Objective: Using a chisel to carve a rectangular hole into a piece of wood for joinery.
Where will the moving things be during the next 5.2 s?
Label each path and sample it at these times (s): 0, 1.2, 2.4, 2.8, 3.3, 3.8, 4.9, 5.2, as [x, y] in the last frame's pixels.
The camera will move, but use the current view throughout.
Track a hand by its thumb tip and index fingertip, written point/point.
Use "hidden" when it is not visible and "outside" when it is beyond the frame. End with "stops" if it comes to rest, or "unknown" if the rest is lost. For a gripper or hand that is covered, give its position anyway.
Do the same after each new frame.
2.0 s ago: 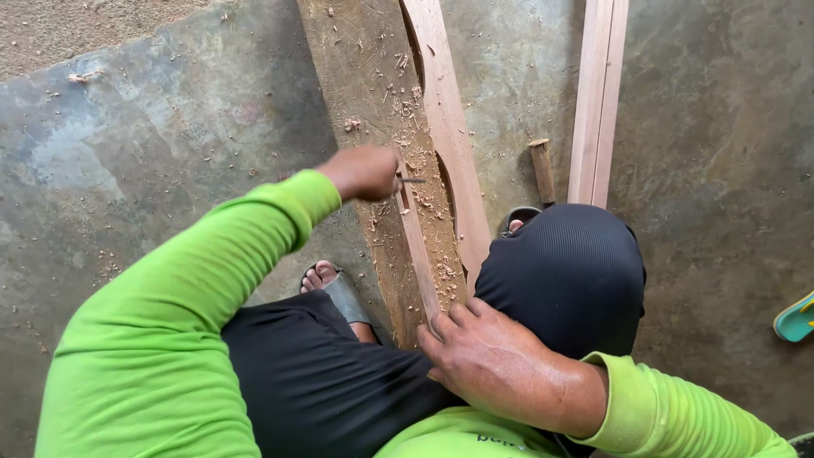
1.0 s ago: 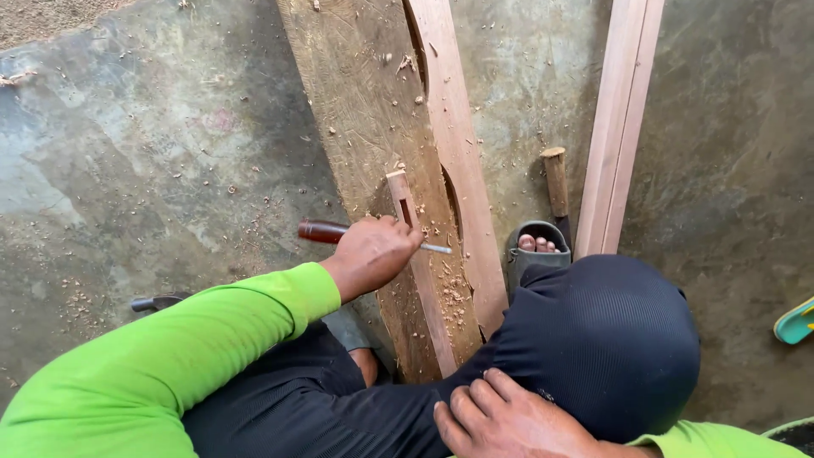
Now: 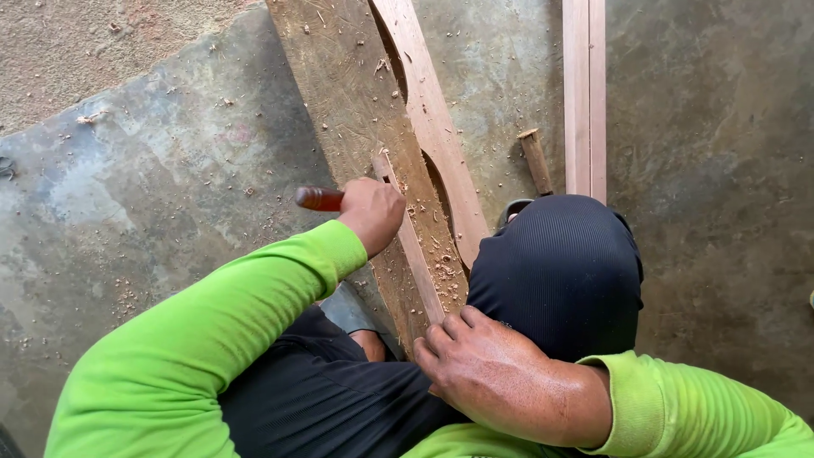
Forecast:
chisel with red-brown handle: [341, 200] [368, 172] [381, 170] [375, 144] [373, 151] [379, 153] [371, 131] [370, 153]
left hand: [384, 211]/[381, 211] [400, 194]/[396, 189] [403, 208]/[397, 202] [395, 183]/[389, 175] [398, 190]/[396, 178] [405, 195]/[401, 184] [398, 167]/[395, 156] [399, 181]/[394, 171]
right hand: [439, 391]/[430, 350] [431, 399]/[426, 358] [427, 389]/[423, 353] [432, 387]/[423, 351] [425, 386]/[415, 348] [424, 383]/[414, 346] [429, 380]/[426, 350] [435, 378]/[427, 346]

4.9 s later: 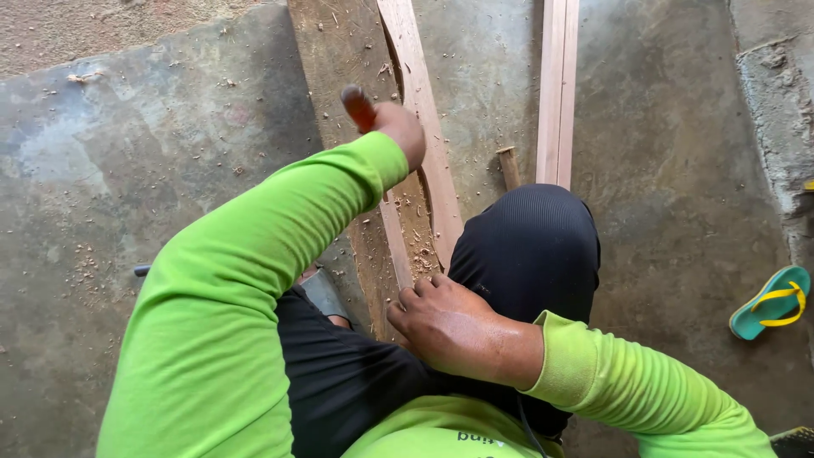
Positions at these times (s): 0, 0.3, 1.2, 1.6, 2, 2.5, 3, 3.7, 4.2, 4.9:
chisel with red-brown handle: [368, 121] [363, 141] [330, 127] [225, 78] [286, 84] [361, 208] [362, 199] [356, 190] [356, 202] [355, 202]
left hand: [388, 158]/[386, 148] [387, 171]/[383, 163] [366, 157]/[365, 154] [287, 98]/[284, 101] [334, 111]/[328, 110] [371, 210]/[364, 212] [376, 198]/[369, 199] [384, 195]/[366, 194] [385, 199]/[375, 200] [385, 201]/[380, 199]
right hand: [408, 346]/[406, 317] [413, 343]/[408, 313] [405, 347]/[403, 318] [361, 451]/[364, 415] unknown

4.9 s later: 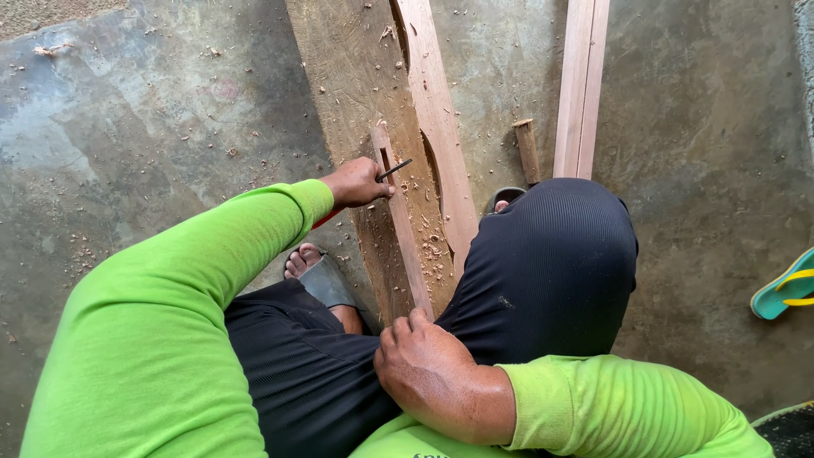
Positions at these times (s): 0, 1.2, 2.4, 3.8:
chisel with red-brown handle: [359, 193] [357, 185] [334, 132] [365, 126]
left hand: [391, 192]/[386, 189] [393, 192]/[378, 190] [377, 147]/[372, 145] [393, 164]/[390, 153]

